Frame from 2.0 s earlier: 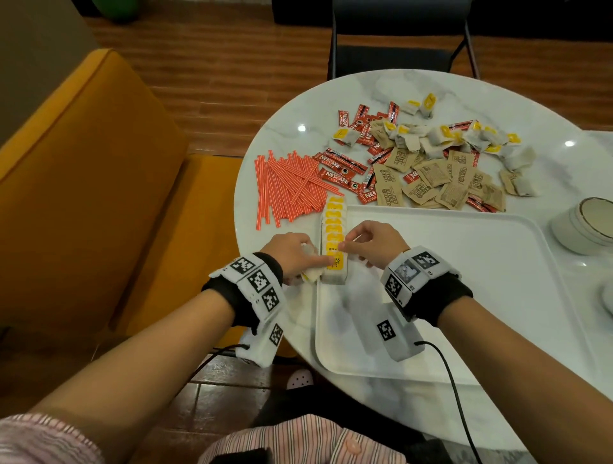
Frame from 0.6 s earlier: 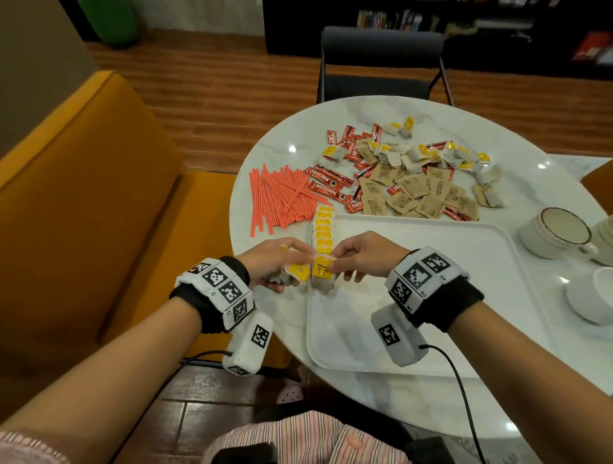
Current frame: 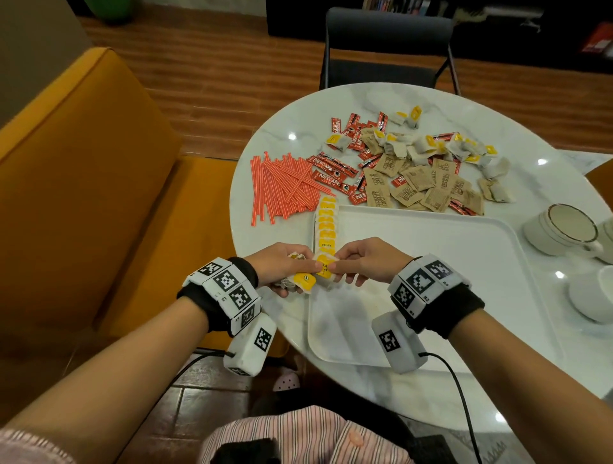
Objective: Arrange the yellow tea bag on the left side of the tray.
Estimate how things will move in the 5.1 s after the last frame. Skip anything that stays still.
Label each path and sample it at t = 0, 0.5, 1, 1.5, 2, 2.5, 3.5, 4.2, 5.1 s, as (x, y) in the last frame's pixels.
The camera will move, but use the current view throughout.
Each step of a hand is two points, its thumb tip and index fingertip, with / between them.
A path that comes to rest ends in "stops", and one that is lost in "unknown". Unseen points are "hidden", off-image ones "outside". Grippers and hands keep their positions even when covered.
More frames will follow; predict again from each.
yellow-tagged tea bag: (325, 267) (327, 279) (328, 261) (326, 276) (324, 272) (326, 268) stops
yellow-tagged tea bag: hidden hidden hidden hidden hidden hidden (317, 243) (336, 242) (333, 262)
small bunch of tea bags: (298, 281) (295, 291) (304, 275) (304, 291) (291, 287) (301, 282) (299, 257) (302, 247) (307, 266)
left hand: (325, 264)/(316, 270) (325, 279)/(320, 279) (327, 262)/(316, 257) (329, 277)/(316, 273) (316, 275)/(308, 271) (322, 272)/(307, 264) (314, 220)/(315, 233) (329, 237)/(328, 228) (330, 252)/(332, 258)
right hand: (327, 266)/(331, 267) (340, 246)/(342, 248) (327, 268)/(326, 273) (328, 271)/(330, 271) (330, 263)/(337, 264) (330, 258)/(338, 258) (307, 242)/(320, 239) (342, 234)/(347, 237) (342, 253)/(346, 247)

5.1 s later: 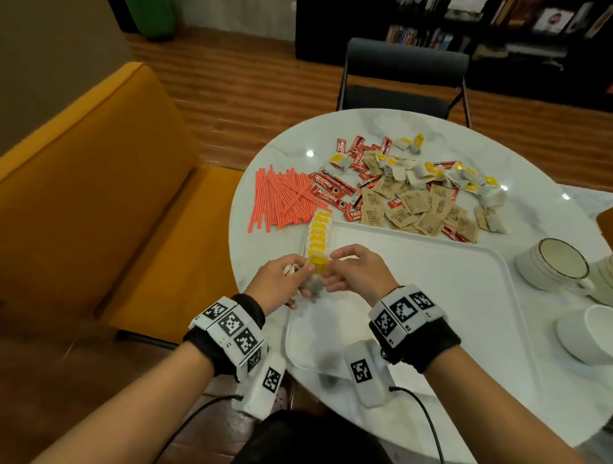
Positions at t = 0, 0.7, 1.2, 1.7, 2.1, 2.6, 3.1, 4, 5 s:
yellow-tagged tea bag: (316, 272) (327, 332) (332, 333) (313, 317) (308, 307) (308, 285) stops
small bunch of tea bags: (291, 274) (292, 309) (293, 312) (285, 305) (280, 288) (290, 284) (284, 275) (286, 289) (290, 293)
left hand: (315, 262)/(315, 268) (325, 299)/(317, 304) (323, 311)/(317, 309) (311, 300)/(302, 299) (305, 289)/(297, 283) (315, 301)/(294, 284) (315, 276)/(294, 276) (315, 277)/(313, 276) (316, 278)/(319, 284)
right hand: (325, 264)/(329, 259) (325, 316)/(335, 311) (334, 296)/(337, 290) (323, 309)/(323, 302) (313, 294)/(319, 295) (315, 278)/(322, 282) (316, 269)/(328, 273) (322, 283)/(327, 291) (321, 280)/(327, 264)

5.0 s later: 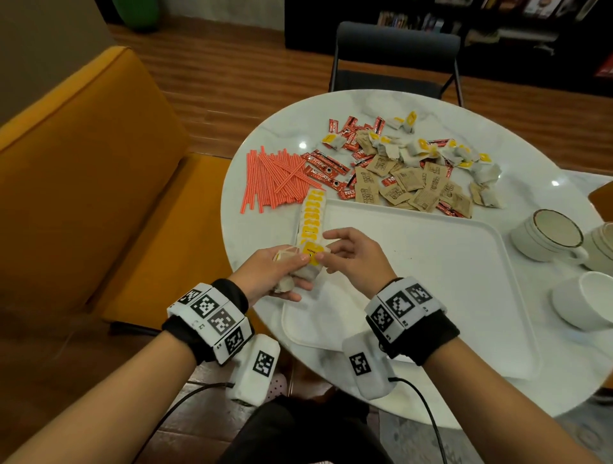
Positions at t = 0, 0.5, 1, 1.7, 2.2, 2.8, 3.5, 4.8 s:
yellow-tagged tea bag: (311, 258) (303, 291) (303, 271) (304, 268) (303, 271) stops
yellow-tagged tea bag: hidden hidden hidden hidden (295, 260) (293, 271) (305, 296) (307, 283)
yellow-tagged tea bag: hidden hidden hidden hidden (280, 255) (270, 257) (277, 279) (278, 272)
small bunch of tea bags: (284, 269) (276, 289) (280, 271) (286, 264) hidden hidden hidden hidden
left hand: (311, 253)/(313, 258) (297, 286)/(291, 305) (308, 282)/(285, 280) (313, 278)/(292, 263) (310, 279)/(306, 255) (302, 256)/(310, 266) (307, 295)/(300, 294) (306, 283)/(291, 280)
right hand: (315, 255)/(321, 238) (311, 281)/(312, 276) (310, 258)/(312, 258) (306, 253)/(309, 253) (288, 259)/(287, 243) (311, 258)/(305, 250) (321, 254)/(326, 268) (312, 289)/(309, 278)

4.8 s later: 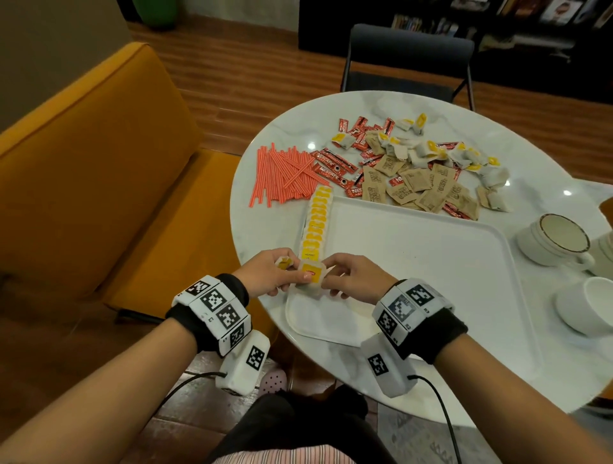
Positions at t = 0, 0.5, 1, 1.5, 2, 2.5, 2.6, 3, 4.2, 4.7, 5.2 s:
yellow-tagged tea bag: (284, 263) (279, 265) (293, 263) (287, 253) (313, 255) (312, 281) (310, 287) (307, 279) (306, 282) hidden hidden
left hand: (310, 276)/(296, 271) (306, 274)/(296, 267) (315, 281)/(298, 266) (315, 270)/(299, 254) (334, 274)/(326, 256) (315, 286)/(296, 292) (313, 289)/(291, 296) (312, 291)/(291, 269) (370, 196)/(363, 184) (401, 159)/(400, 129) (408, 152)/(411, 145)
right hand: (317, 281)/(314, 271) (314, 264)/(317, 266) (316, 259)/(321, 259) (313, 251)/(318, 246) (319, 255)/(322, 253) (316, 267)/(320, 270) (314, 273)/(317, 275) (314, 267)/(316, 269) (415, 194)/(423, 186) (416, 163)/(431, 129) (419, 155)/(418, 139)

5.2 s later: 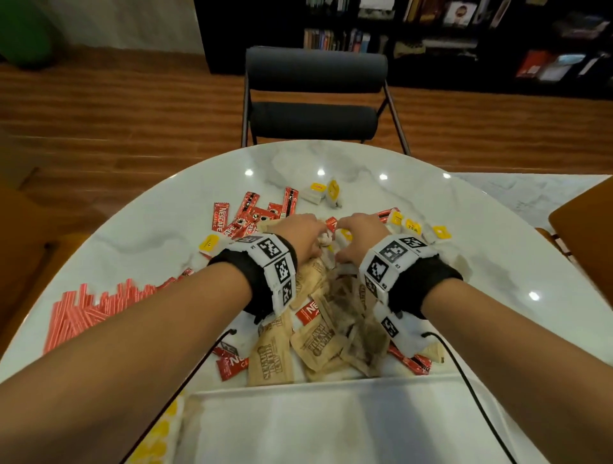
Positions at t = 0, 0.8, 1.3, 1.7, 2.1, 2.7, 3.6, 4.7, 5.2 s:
large bunch of tea bags: (331, 241) (263, 463) outside outside outside outside outside outside outside
left hand: (320, 247)/(325, 230) (247, 432)/(257, 445) outside outside outside outside outside unknown
right hand: (336, 251)/(332, 220) outside/(266, 458) outside outside outside outside outside outside outside

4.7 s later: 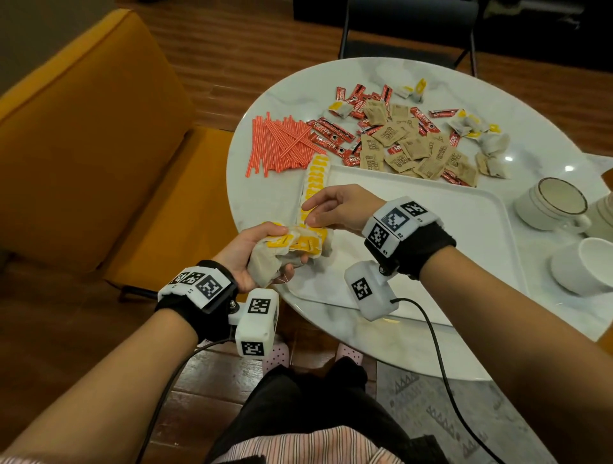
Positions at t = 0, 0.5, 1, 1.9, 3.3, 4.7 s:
large bunch of tea bags: (281, 253) (275, 252) (267, 261) (256, 248) (256, 244) (247, 248)
yellow-tagged tea bag: (317, 232) (311, 229) (302, 236) (303, 253) (299, 245) (299, 263)
left hand: (295, 235)/(311, 240) (286, 234)/(304, 236) (277, 247)/(296, 246) (259, 224)/(276, 232) (258, 219)/(273, 229) (253, 221)/(265, 228)
right hand: (306, 222)/(303, 209) (319, 229)/(313, 219) (303, 232)/(305, 231) (306, 235)/(308, 236) (302, 255)/(299, 254) (300, 249)/(303, 248)

